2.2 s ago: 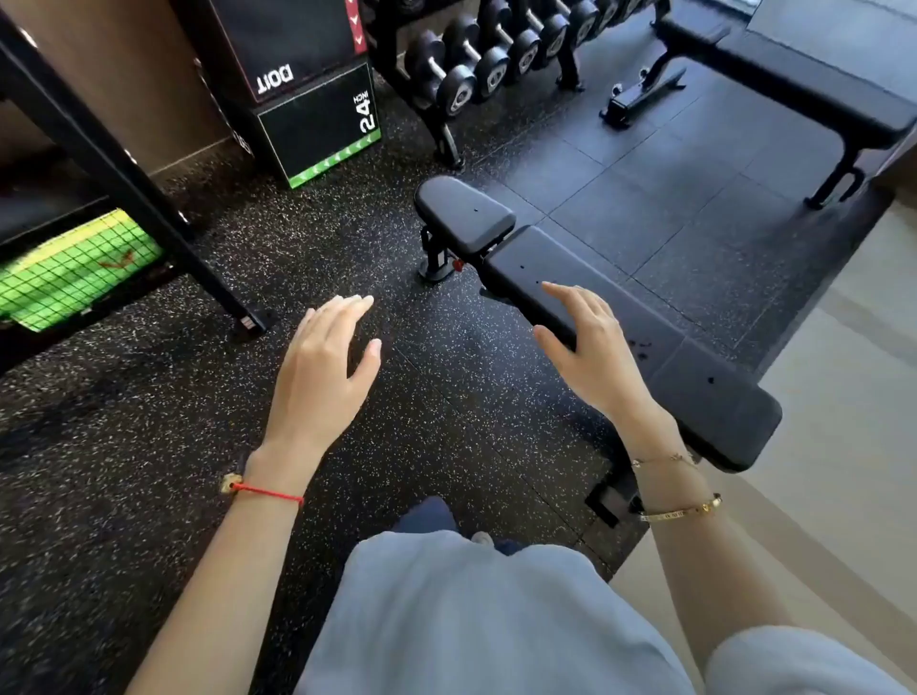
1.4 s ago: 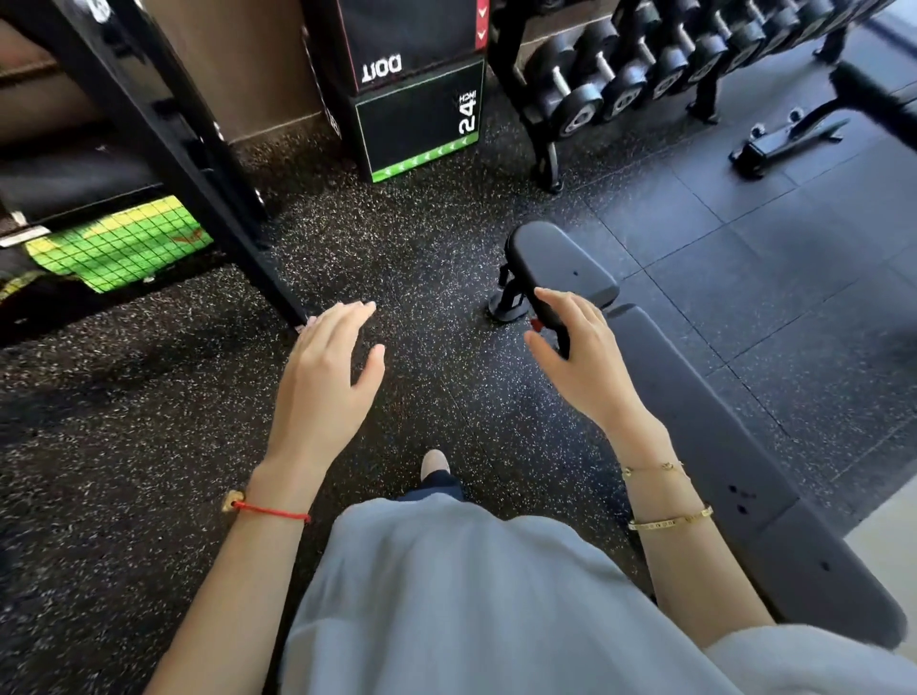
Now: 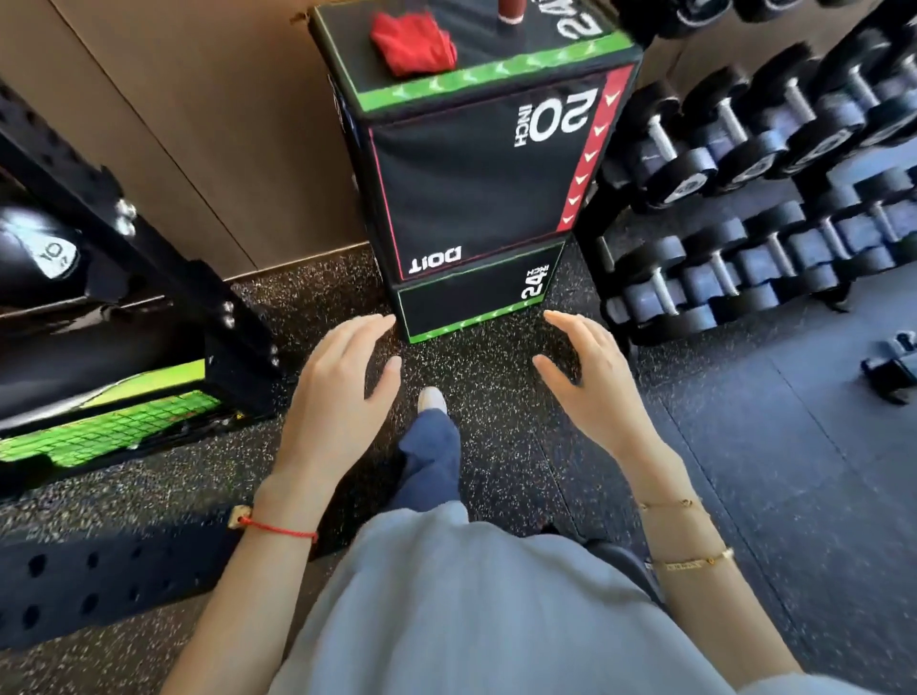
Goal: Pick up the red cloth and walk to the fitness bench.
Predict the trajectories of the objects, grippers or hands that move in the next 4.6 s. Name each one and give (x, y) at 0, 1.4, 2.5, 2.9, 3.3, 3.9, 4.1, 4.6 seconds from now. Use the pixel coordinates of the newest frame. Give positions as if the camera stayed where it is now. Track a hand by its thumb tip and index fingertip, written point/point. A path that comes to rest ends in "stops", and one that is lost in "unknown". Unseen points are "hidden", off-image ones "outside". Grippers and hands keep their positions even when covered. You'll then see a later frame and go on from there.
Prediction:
red cloth: (414, 43) (414, 43) (436, 42) (480, 60) (520, 136) (527, 399) (528, 504) (616, 685)
left hand: (389, 360)/(388, 320) (384, 44)/(376, 29) (378, 56)/(380, 43) (409, 70)/(421, 58) (466, 99)/(483, 94) (516, 292)/(545, 293) (530, 378)/(561, 384) (639, 555)/(677, 572)
right hand: (540, 358)/(548, 316) (447, 30)/(455, 30) (440, 38)/(449, 38) (493, 48)/(492, 51) (535, 130)/(538, 131) (544, 408)/(551, 404) (541, 515)/(557, 520) outside

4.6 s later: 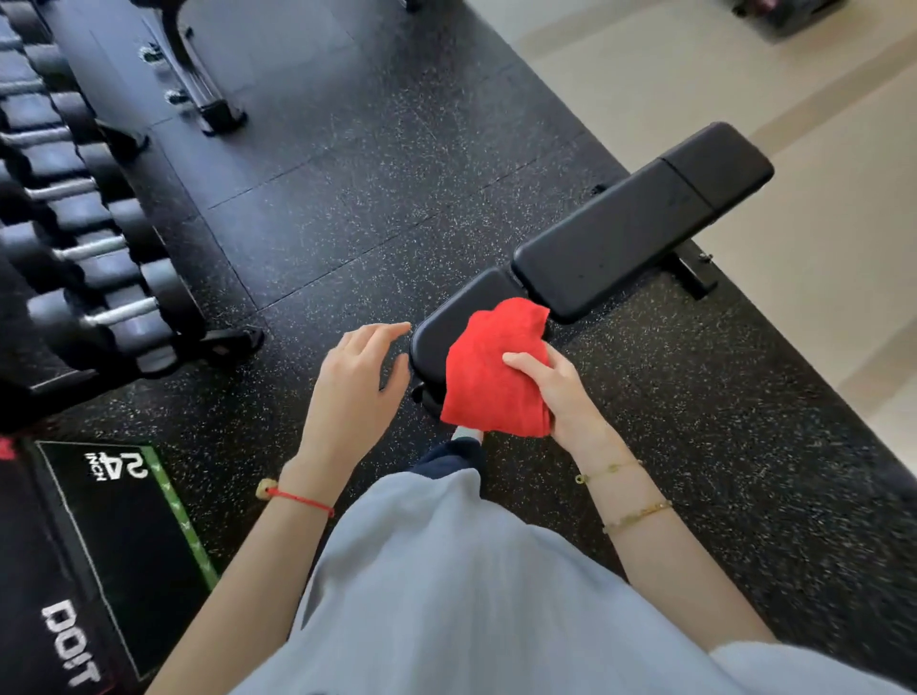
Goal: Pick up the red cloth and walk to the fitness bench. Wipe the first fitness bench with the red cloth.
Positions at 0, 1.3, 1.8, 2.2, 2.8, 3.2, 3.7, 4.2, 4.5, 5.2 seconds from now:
red cloth: (496, 368) (507, 310) (507, 319) (497, 305) (482, 316) (474, 305) (471, 318) (464, 327) (477, 322) (459, 323)
left hand: (396, 361)/(402, 329) (461, 337)/(454, 323) (457, 348)/(453, 336) (455, 355)/(451, 345) (441, 352)/(430, 341) (440, 356)/(430, 343) (438, 369)/(426, 360) stops
right hand: (503, 356)/(505, 341) (505, 309)/(503, 303) (502, 330)/(490, 310) (483, 321)/(472, 302) (471, 333)/(457, 317) (460, 316)/(447, 300) (458, 330)/(443, 315) (452, 338)/(438, 324) (467, 330)/(452, 318) (445, 333)/(431, 320)

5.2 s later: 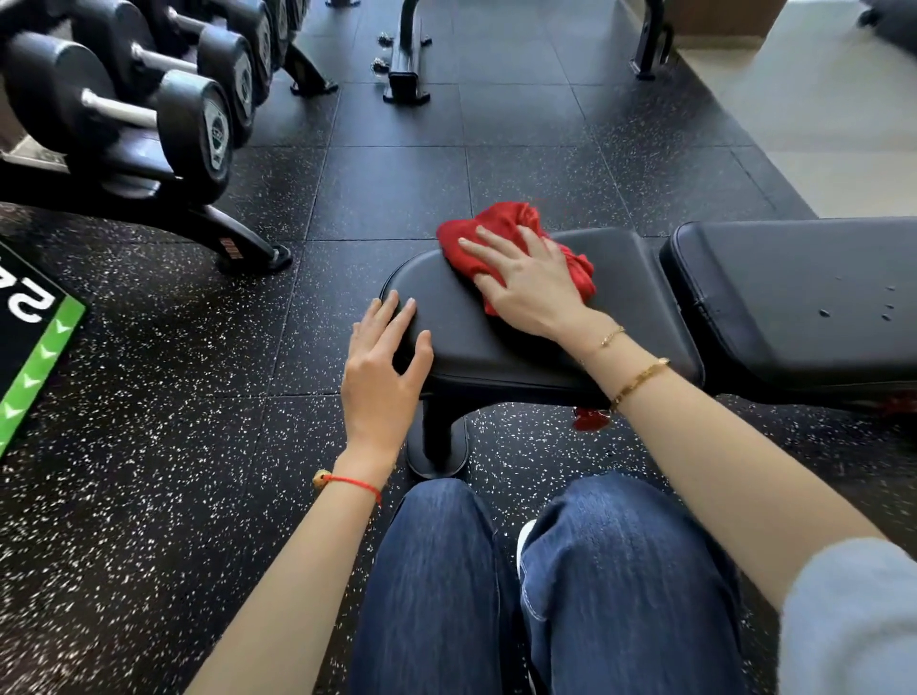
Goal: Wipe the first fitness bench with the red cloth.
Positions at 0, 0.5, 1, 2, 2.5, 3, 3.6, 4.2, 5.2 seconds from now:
red cloth: (512, 258) (593, 254) (616, 252) (532, 255) (573, 253) (625, 291) (609, 302) (604, 300) (557, 262)
left hand: (422, 339)/(410, 306) (470, 307)/(472, 301) (472, 310)/(476, 310) (440, 337)/(429, 311) (437, 345)/(426, 325) (484, 324)/(480, 305) (464, 327)/(463, 312) (463, 328)/(464, 313) (456, 336)/(453, 317)
right hand: (476, 275)/(462, 240) (554, 268)/(547, 231) (576, 264)/(570, 228) (499, 268)/(483, 233) (535, 272)/(531, 229) (598, 314)/(583, 272) (583, 335)/(570, 284) (583, 328)/(566, 284) (527, 285)/(510, 247)

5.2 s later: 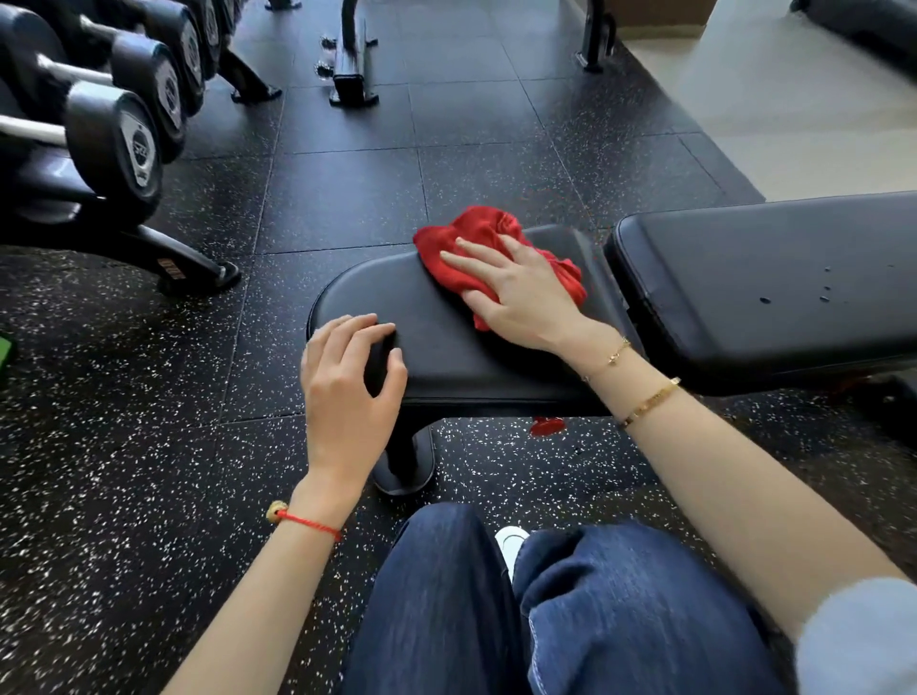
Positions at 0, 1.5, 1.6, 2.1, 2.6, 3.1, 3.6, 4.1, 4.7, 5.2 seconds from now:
red cloth: (494, 265) (573, 298) (582, 280) (598, 326) (741, 299) (764, 281) (739, 266) (771, 255) (790, 268) (830, 265)
left hand: (390, 351)/(387, 331) (417, 359)/(412, 322) (440, 355)/(441, 324) (518, 362)/(524, 341) (690, 322)/(683, 307) (680, 332)/(669, 305) (690, 330)/(676, 303) (685, 332)/(659, 311) (683, 324)/(664, 300) (701, 306)/(690, 286)
right hand: (465, 291)/(446, 252) (552, 324)/(537, 282) (555, 293)/(546, 257) (594, 337)/(581, 316) (715, 328)/(707, 283) (748, 311)/(727, 282) (715, 291)/(692, 256) (737, 276)/(725, 235) (751, 293)/(740, 247) (789, 291)/(782, 243)

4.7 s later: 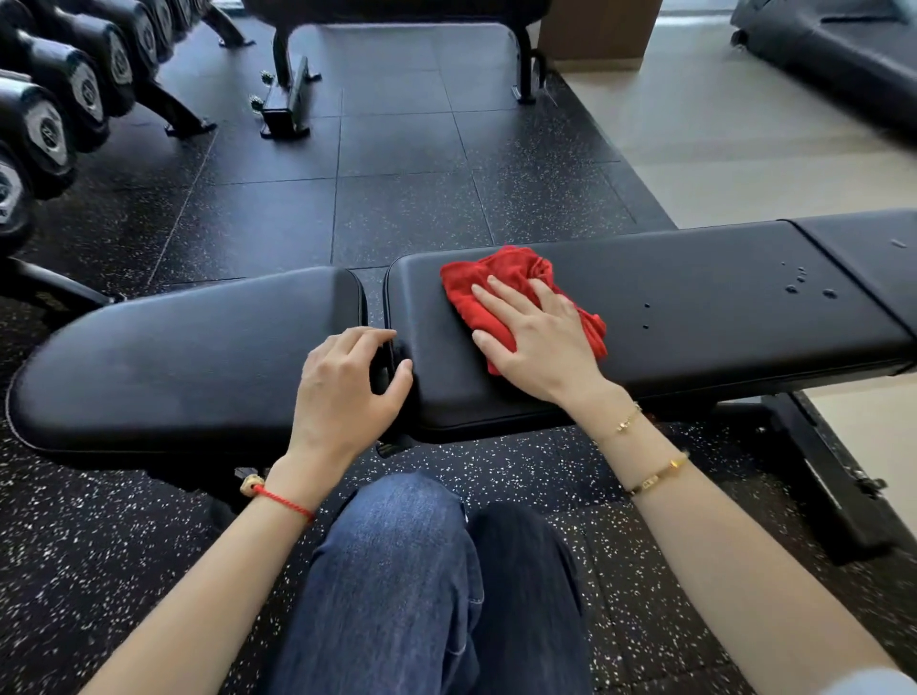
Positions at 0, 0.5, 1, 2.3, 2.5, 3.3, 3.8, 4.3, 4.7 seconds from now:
red cloth: (520, 305) (563, 302) (543, 307) (511, 318) (556, 289) (488, 274) (476, 272) (512, 298) (477, 332)
left hand: (401, 364)/(391, 340) (429, 345)/(426, 324) (428, 346)/(426, 323) (395, 359)/(400, 341) (398, 361)/(401, 342) (353, 366)/(350, 340) (340, 367)/(336, 339) stops
right hand: (479, 332)/(477, 284) (524, 329)/(523, 279) (502, 346)/(504, 287) (480, 357)/(457, 306) (521, 309)/(508, 266) (447, 285)/(433, 246) (441, 285)/(426, 247) (481, 320)/(463, 277) (450, 368)/(420, 321)

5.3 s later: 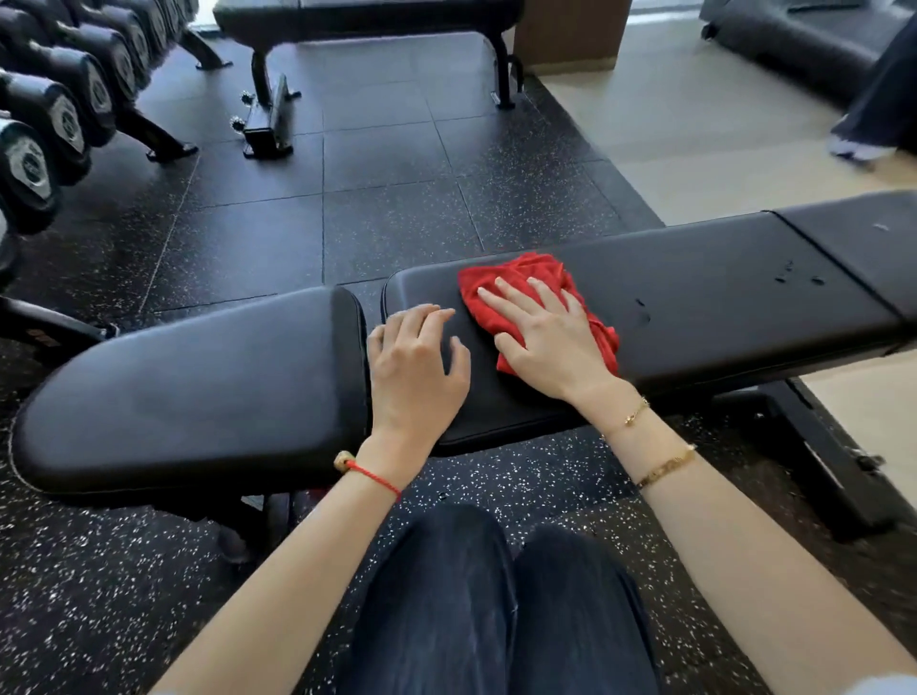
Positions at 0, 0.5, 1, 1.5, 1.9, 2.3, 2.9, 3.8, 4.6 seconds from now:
red cloth: (537, 310) (638, 287) (648, 274) (641, 293) (648, 293) (640, 270) (643, 260) (668, 315) (779, 302)
left hand: (451, 343)/(447, 316) (515, 335)/(515, 323) (514, 336)/(520, 324) (514, 344)/(518, 326) (544, 362)/(524, 337) (541, 361)/(524, 335) (539, 359)/(522, 333) (550, 360)/(530, 334) (642, 331)/(635, 314)
right hand: (499, 335)/(483, 290) (600, 294)/(596, 257) (617, 288)/(601, 250) (620, 319)/(592, 280) (617, 323)/(590, 283) (607, 285)/(587, 251) (610, 275)/(591, 242) (645, 348)/(611, 308) (755, 325)/(722, 285)

